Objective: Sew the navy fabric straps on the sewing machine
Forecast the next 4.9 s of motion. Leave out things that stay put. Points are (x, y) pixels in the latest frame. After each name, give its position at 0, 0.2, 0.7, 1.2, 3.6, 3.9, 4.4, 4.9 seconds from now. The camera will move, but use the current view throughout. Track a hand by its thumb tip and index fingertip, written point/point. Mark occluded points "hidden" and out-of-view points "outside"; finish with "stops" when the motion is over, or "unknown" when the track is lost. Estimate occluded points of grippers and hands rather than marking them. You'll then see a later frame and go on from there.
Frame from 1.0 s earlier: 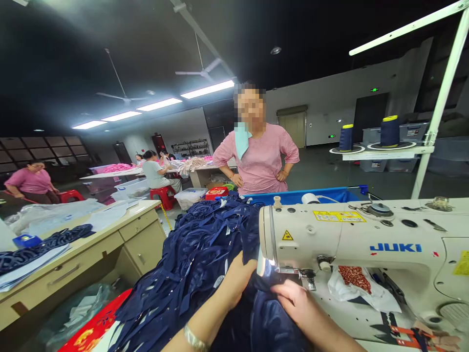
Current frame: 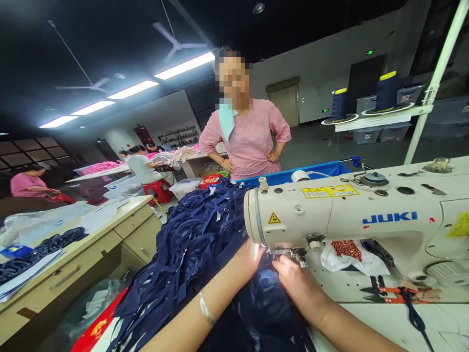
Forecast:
navy bra with straps: (265, 291) (267, 293) (269, 289) (274, 291) (276, 299) (278, 301) (282, 301) (284, 301)
left hand: (265, 249)/(263, 241) (265, 255)/(267, 254) (274, 246)/(279, 242) (269, 261)/(270, 254) (270, 275)/(279, 267) stops
right hand: (284, 270)/(276, 276) (284, 270)/(275, 273) (291, 266)/(281, 268) (291, 260)/(282, 257) (292, 267)/(286, 264) (292, 271)/(285, 264) (289, 265)/(285, 259) (292, 268)/(285, 263)

